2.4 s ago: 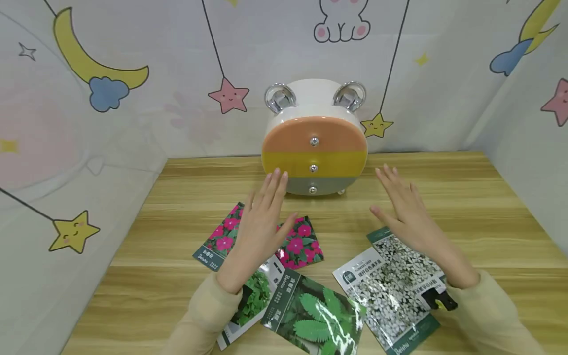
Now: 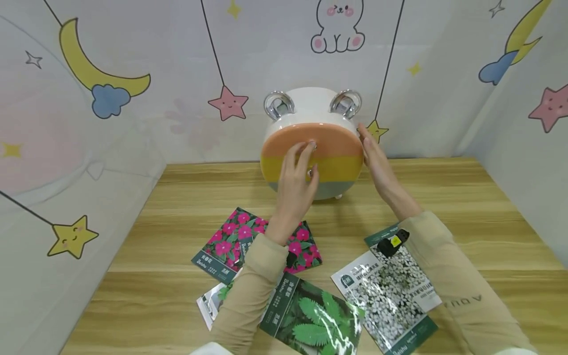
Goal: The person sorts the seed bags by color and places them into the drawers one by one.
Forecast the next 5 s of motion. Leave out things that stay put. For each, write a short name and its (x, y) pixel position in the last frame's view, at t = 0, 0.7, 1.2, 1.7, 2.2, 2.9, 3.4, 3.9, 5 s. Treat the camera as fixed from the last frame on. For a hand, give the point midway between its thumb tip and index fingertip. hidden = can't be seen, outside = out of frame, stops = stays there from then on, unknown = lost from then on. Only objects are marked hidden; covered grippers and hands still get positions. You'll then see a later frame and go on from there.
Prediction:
orange drawer with silver knob: (311, 141) (311, 141) (312, 141) (313, 143) (314, 145) (315, 150) (315, 154) (315, 156) (316, 160)
left hand: (310, 154) (309, 151) (311, 148) (311, 149) (312, 152) (313, 157) (313, 162) (313, 165) (314, 172)

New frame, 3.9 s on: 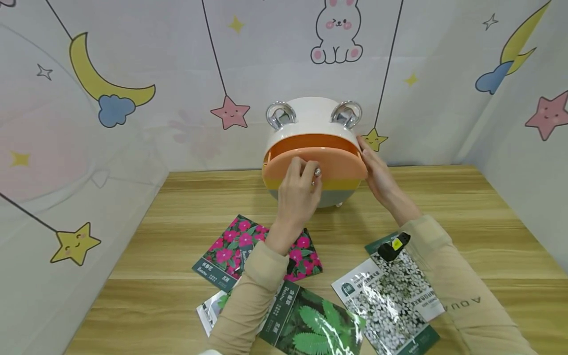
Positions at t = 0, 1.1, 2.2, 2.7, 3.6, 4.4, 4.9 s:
left hand: (313, 171) (314, 179) (313, 186) (314, 189) (314, 196) (314, 211) (323, 227)
right hand: (354, 144) (354, 144) (354, 144) (354, 144) (355, 145) (363, 162) (365, 182)

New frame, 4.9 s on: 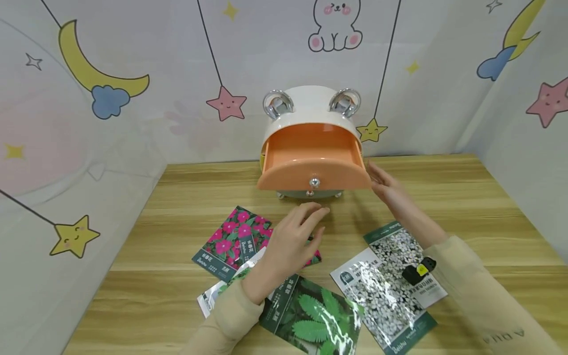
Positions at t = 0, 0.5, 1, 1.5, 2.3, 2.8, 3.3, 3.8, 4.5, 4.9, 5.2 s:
left hand: (321, 219) (329, 235) (340, 249) (348, 262) (359, 280) (355, 290) (356, 292) (358, 294) (358, 297) (359, 295) (360, 289)
right hand: (364, 173) (358, 203) (357, 233) (364, 265) (368, 310) (370, 316) (369, 318) (371, 317) stops

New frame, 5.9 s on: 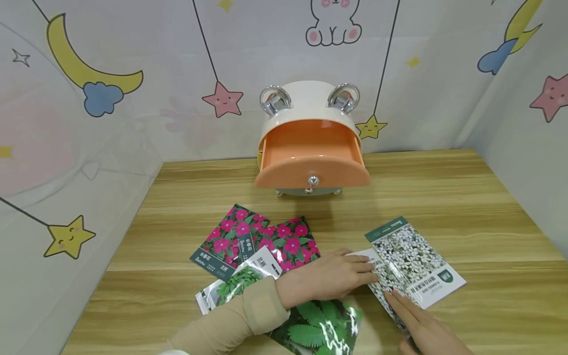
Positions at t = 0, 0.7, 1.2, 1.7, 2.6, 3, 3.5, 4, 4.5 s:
white flower seed packet: (391, 292) (391, 281) (388, 268) (384, 255) (372, 237) (359, 221) (341, 192) (321, 173) (317, 160)
left hand: (364, 281) (361, 268) (355, 259) (347, 248) (330, 239) (319, 231) (300, 206) (288, 188) (281, 175)
right hand: (385, 314) (386, 318) (386, 318) (413, 280) (416, 269) (410, 253) (389, 211) (369, 183) (361, 168)

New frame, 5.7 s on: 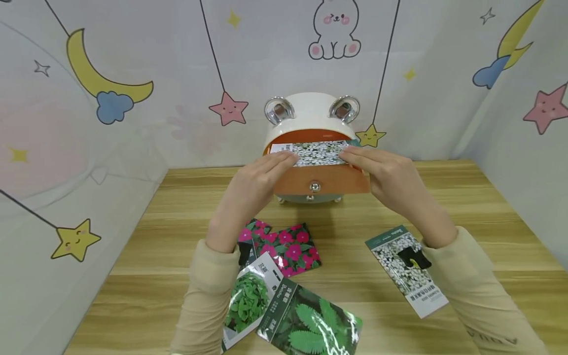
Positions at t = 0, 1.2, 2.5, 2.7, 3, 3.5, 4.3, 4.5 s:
left hand: (280, 166) (278, 164) (274, 161) (274, 161) (273, 165) (275, 175) (304, 198) (312, 204)
right hand: (350, 159) (344, 159) (344, 158) (347, 159) (356, 163) (361, 175) (372, 206) (378, 213)

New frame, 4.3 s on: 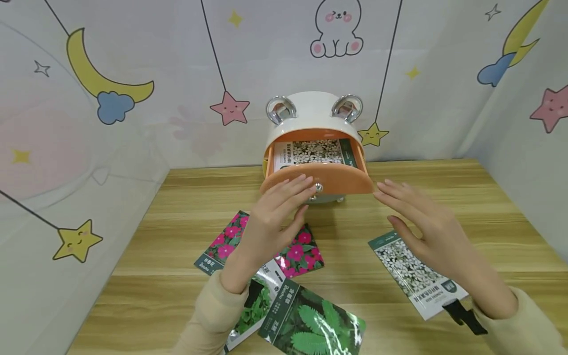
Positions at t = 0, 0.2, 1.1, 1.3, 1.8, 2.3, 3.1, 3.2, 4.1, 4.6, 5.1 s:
white flower seed packet: (414, 271) (414, 271) (414, 271) (414, 271) (414, 271) (414, 271) (413, 266) (413, 266) (416, 266) (421, 263) (421, 257)
left hand: (307, 199) (314, 204) (352, 231) (358, 234) (377, 252) (382, 257) (385, 260) (384, 260) (389, 259) (395, 255) (388, 245)
right hand: (376, 206) (382, 214) (402, 255) (405, 260) (403, 267) (405, 277) (403, 281) (402, 282) (403, 282) (412, 277) (422, 275)

